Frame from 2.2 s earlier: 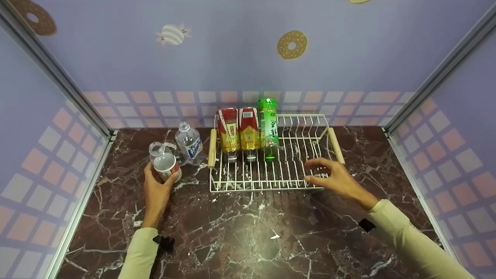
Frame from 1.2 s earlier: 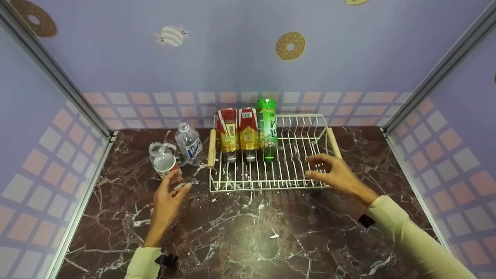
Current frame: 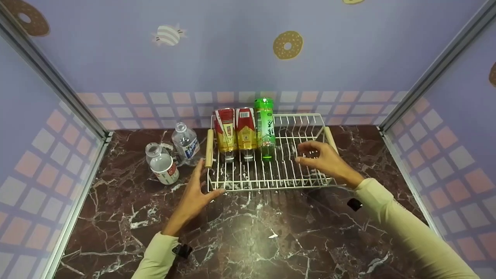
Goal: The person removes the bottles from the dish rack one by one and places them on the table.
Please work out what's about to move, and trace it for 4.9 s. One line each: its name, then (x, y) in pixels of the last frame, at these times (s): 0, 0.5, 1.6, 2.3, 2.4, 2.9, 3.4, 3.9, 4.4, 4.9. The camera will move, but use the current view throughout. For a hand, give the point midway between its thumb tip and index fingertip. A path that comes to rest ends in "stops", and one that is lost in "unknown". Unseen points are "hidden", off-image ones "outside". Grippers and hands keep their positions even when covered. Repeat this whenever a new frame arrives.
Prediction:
green plastic tea bottle: (265, 128) (265, 128) (265, 128) (265, 128) (265, 128) (272, 123) (283, 124) (290, 133) (297, 141) (301, 148)
right hand: (294, 151) (290, 143) (268, 131) (264, 132) (263, 132) (272, 127) (280, 135) (289, 146) (296, 153) (302, 157)

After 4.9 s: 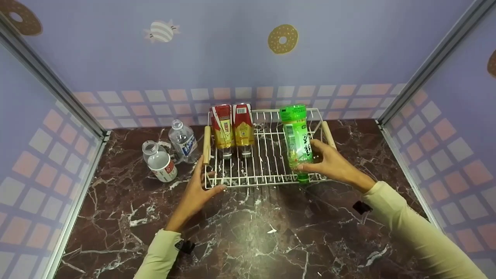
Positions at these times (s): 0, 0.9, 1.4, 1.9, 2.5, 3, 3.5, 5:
green plastic tea bottle: (298, 143) (282, 168) (283, 174) (279, 184) (277, 193) (277, 199) (277, 204) (268, 199)
left hand: (211, 167) (211, 167) (210, 166) (227, 173) (253, 191) (262, 198) (265, 203) (263, 202)
right hand: (299, 152) (297, 166) (298, 170) (296, 176) (292, 185) (287, 192) (282, 198) (289, 185)

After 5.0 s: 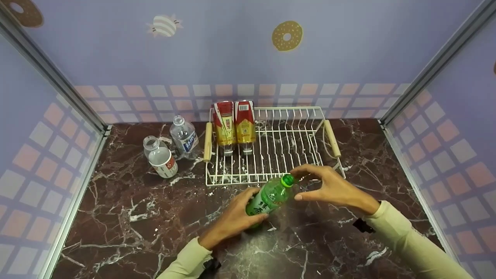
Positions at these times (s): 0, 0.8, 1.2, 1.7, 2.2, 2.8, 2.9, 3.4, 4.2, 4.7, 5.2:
left hand: (264, 200) (268, 194) (270, 194) (269, 195) (268, 194) (255, 196) (252, 197) (243, 193) (232, 177) (224, 167) (221, 165)
right hand: (290, 183) (293, 179) (293, 178) (293, 179) (294, 179) (297, 167) (297, 165) (299, 156) (298, 149) (293, 146) (288, 143)

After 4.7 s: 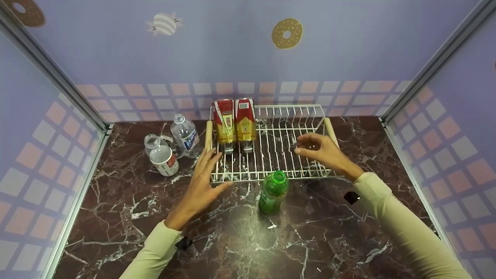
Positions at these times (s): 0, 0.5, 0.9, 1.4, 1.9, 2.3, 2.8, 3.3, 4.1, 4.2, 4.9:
right hand: (293, 144) (288, 141) (284, 138) (278, 137) (273, 137) (272, 135) (265, 130) (257, 129) (250, 124) (247, 125) (252, 122)

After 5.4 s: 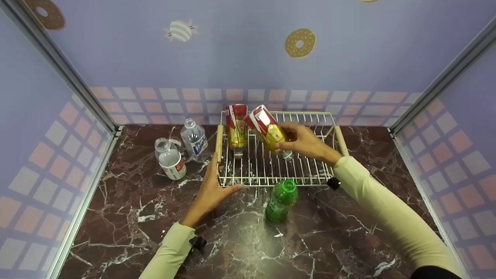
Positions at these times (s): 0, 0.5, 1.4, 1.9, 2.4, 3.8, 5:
bottle with red and yellow label: (268, 130) (280, 140) (282, 151) (278, 154) (274, 158) (254, 162) (196, 172)
left hand: (226, 165) (226, 165) (229, 161) (240, 157) (248, 154) (241, 163) (193, 172)
right hand: (273, 135) (286, 141) (288, 148) (284, 149) (280, 152) (275, 146) (281, 148)

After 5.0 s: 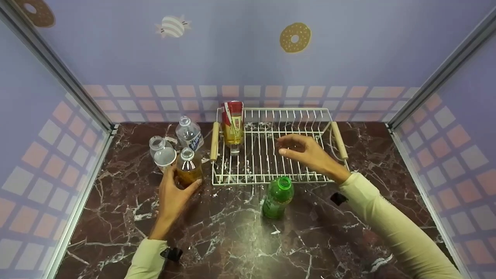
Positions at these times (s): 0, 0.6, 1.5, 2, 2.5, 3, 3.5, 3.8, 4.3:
bottle with red and yellow label: (189, 170) (187, 171) (176, 180) stops
left hand: (189, 170) (189, 168) (176, 176) (166, 164) (179, 156) (206, 158) (219, 162) stops
right hand: (276, 144) (278, 145) (279, 146) (282, 147) (284, 147) (286, 149) (284, 151) (282, 150) (277, 145)

